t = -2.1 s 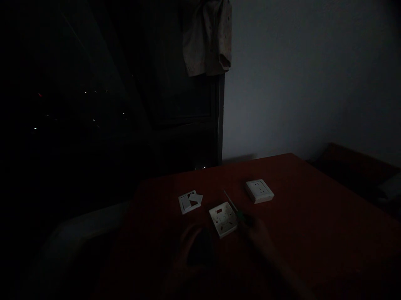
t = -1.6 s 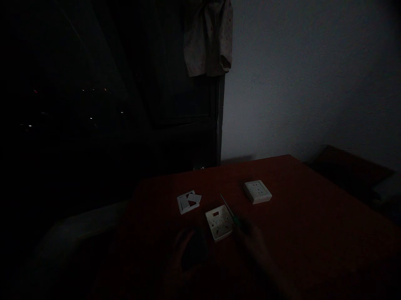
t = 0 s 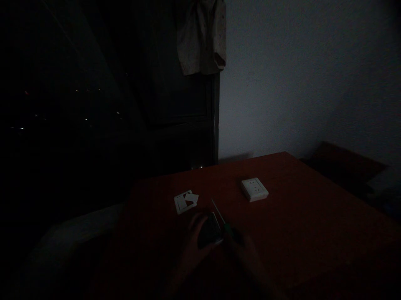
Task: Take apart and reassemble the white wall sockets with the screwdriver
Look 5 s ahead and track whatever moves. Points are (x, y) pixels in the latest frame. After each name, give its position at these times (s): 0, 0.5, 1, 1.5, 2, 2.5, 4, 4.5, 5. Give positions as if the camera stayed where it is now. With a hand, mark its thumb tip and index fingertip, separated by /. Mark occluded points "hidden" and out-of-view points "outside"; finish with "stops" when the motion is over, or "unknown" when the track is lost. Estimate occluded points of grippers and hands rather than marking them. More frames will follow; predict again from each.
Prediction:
green-handled screwdriver: (226, 226) (226, 226) (231, 223) (230, 224) (230, 225) (229, 224) (229, 217) (235, 204) (231, 210)
white socket back box: (214, 232) (214, 233) (210, 246) (210, 246) (210, 246) (210, 246) (215, 244) stops
left hand: (212, 243)/(209, 217) (209, 243)/(209, 219) (180, 238)/(183, 224) (156, 252)/(165, 241) (175, 247)/(182, 243) (207, 227)/(209, 230) (207, 242)/(206, 219) stops
right hand: (225, 232)/(222, 228) (226, 232)/(223, 228) (230, 229)/(227, 227) (230, 231)/(227, 227) (229, 232)/(227, 229) (229, 233)/(226, 229) (240, 232)/(233, 217) (238, 198)/(236, 191) (234, 204)/(231, 201)

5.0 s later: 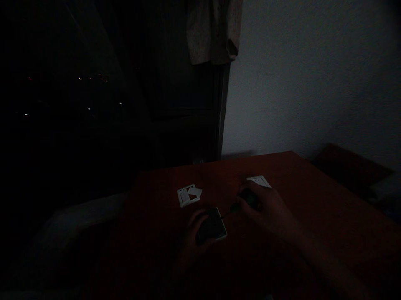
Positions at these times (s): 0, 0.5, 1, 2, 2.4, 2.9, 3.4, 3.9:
green-handled screwdriver: (237, 205) (235, 206) (235, 205) (224, 200) stops
right hand: (241, 200)/(238, 196) (239, 203)/(236, 197) (239, 201)/(237, 197) (219, 200)/(220, 190) (217, 200)/(220, 195) (217, 199)/(221, 196) (221, 205)/(218, 194) (225, 209)/(217, 198)

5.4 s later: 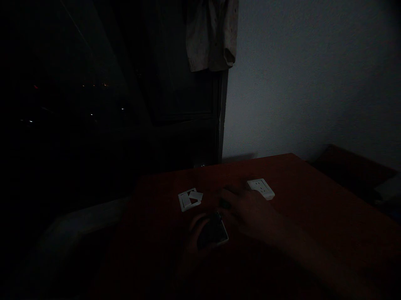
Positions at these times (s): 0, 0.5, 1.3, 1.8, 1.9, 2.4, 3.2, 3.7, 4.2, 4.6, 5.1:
right hand: (224, 209)/(217, 201) (225, 207)/(222, 202) (227, 213)/(217, 201) (228, 215)/(211, 200) (222, 208)/(215, 199) (221, 206)/(219, 194) (226, 209)/(215, 194) (226, 207)/(215, 189) (223, 207)/(214, 193) (227, 211)/(212, 192) (224, 213)/(210, 195)

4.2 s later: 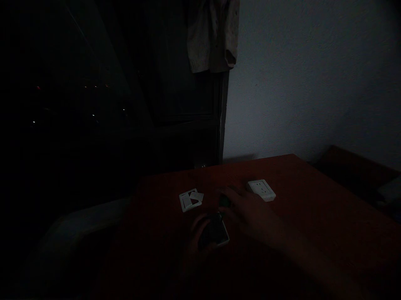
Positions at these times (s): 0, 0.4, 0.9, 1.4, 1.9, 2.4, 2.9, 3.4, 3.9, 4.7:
green-handled screwdriver: (223, 204) (224, 205) (223, 206) (223, 205) (224, 205) (223, 203) (224, 204) (231, 205) (252, 222) (253, 227)
left hand: (214, 242)/(211, 219) (214, 243)/(211, 220) (215, 243)/(211, 219) (214, 243)/(212, 219) (214, 243)/(211, 219) (214, 243)/(212, 219) (215, 243)/(211, 219) (209, 239)/(205, 216) (162, 239)/(163, 234) (199, 231)/(205, 227)
right hand: (224, 208)/(215, 194) (228, 212)/(213, 192) (225, 213)/(211, 196) (229, 211)/(213, 190) (228, 209)/(213, 189) (221, 205)/(214, 189) (217, 204)/(221, 197) (226, 202)/(228, 195) (256, 212)/(257, 207) (257, 218)/(257, 213)

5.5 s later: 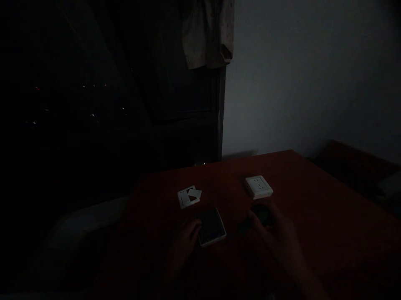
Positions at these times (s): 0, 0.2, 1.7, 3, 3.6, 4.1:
green-handled screwdriver: (247, 224) (248, 224) (226, 210) (211, 208) stops
left hand: (197, 227)/(204, 225) (198, 228)/(205, 226) (205, 241)/(198, 215) stops
right hand: (251, 213)/(252, 209) (251, 215)/(251, 209) (225, 206)/(225, 199) (204, 207)/(207, 198) (209, 203)/(210, 196) (204, 208)/(206, 198)

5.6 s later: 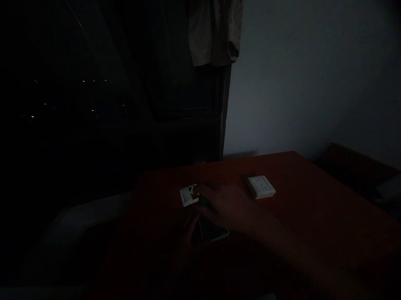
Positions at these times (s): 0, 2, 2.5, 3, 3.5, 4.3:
left hand: (209, 237)/(202, 213) (204, 229)/(203, 219) (204, 230)/(203, 220) (207, 233)/(203, 214) (204, 229)/(202, 217) (207, 238)/(201, 212)
right hand: (201, 208)/(197, 195) (200, 202)/(198, 191) (201, 200)/(199, 189) (202, 208)/(194, 189) (203, 216)/(187, 194) (200, 204)/(190, 187)

